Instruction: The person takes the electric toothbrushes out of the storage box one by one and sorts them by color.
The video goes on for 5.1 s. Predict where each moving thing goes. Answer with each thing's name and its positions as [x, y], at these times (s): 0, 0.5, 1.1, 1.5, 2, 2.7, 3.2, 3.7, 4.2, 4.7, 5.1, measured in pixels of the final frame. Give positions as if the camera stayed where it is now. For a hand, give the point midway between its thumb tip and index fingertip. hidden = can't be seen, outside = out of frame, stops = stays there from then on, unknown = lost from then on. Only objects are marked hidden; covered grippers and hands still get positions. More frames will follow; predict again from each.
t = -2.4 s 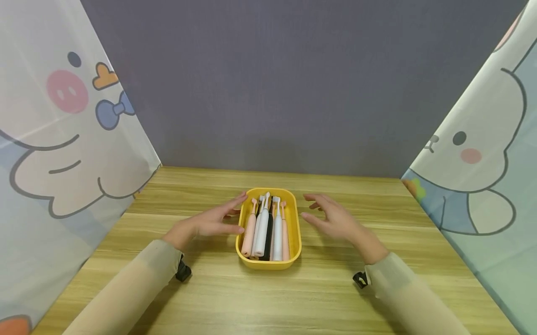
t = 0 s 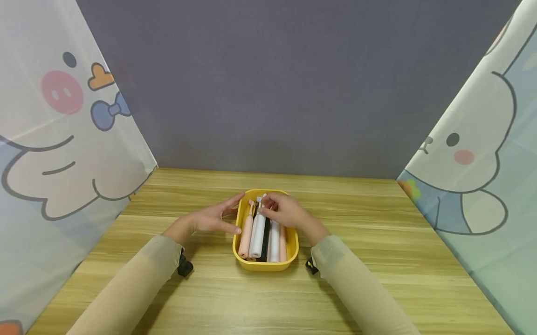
right hand: [258, 210] [256, 210] [256, 208] [258, 205] [262, 203] [260, 203] [262, 205] [263, 207] [255, 224] [256, 229] [256, 231]

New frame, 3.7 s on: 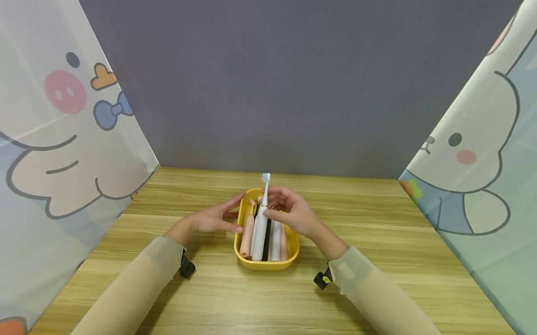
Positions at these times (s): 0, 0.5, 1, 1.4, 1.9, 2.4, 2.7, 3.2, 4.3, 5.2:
white electric toothbrush: [262, 221] [261, 222] [260, 221] [260, 222] [266, 219] [279, 205] [284, 201] [298, 189] [318, 180] [321, 175]
right hand: [263, 206] [255, 223] [256, 228] [256, 230] [262, 224] [273, 211] [279, 205] [293, 194] [317, 182] [321, 177]

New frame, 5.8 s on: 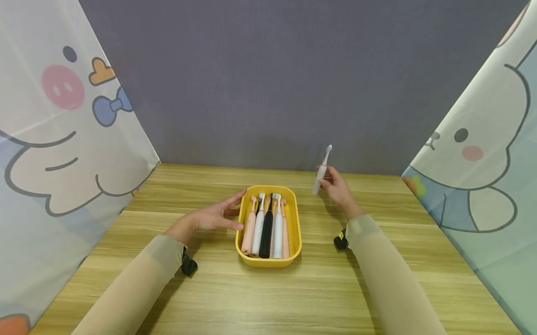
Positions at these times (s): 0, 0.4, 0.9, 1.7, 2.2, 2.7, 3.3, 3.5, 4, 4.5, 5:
right hand: [321, 174] [319, 173] [320, 173] [328, 174] [341, 180] [340, 184] [316, 190] [307, 191] [283, 187] [266, 190] [251, 197]

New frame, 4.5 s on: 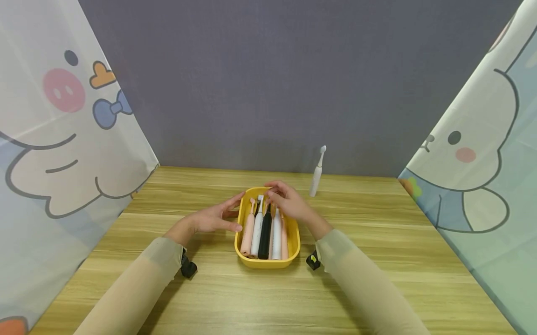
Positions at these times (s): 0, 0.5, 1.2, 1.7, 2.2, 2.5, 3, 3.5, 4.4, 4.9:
right hand: [265, 191] [250, 199] [246, 211] [243, 215] [248, 213] [259, 210] [260, 218] [260, 217] [265, 207] [268, 205]

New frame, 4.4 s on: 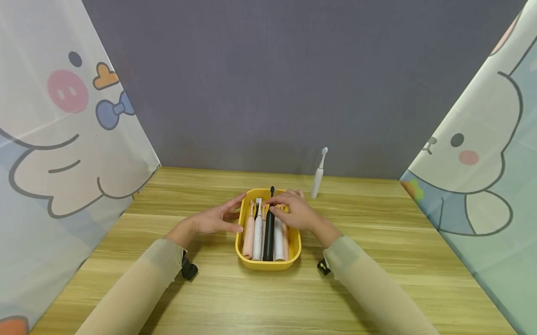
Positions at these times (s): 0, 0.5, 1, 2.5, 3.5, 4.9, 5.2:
black electric toothbrush: [270, 226] [272, 224] [270, 223] [268, 222] [272, 217] [295, 194] [303, 190]
right hand: [266, 208] [269, 206] [269, 207] [266, 222] [270, 220] [294, 195] [303, 192]

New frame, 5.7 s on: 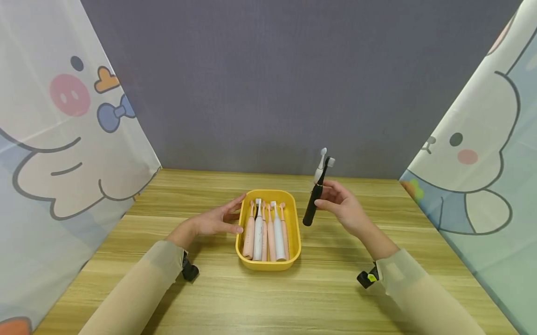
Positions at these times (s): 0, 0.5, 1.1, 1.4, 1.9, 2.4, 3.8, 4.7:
black electric toothbrush: [316, 194] [336, 194] [354, 189] [362, 187] [372, 183] [371, 183] [376, 182] [382, 183]
right hand: [317, 194] [337, 195] [357, 190] [365, 187] [377, 182] [377, 181] [382, 182] [389, 183]

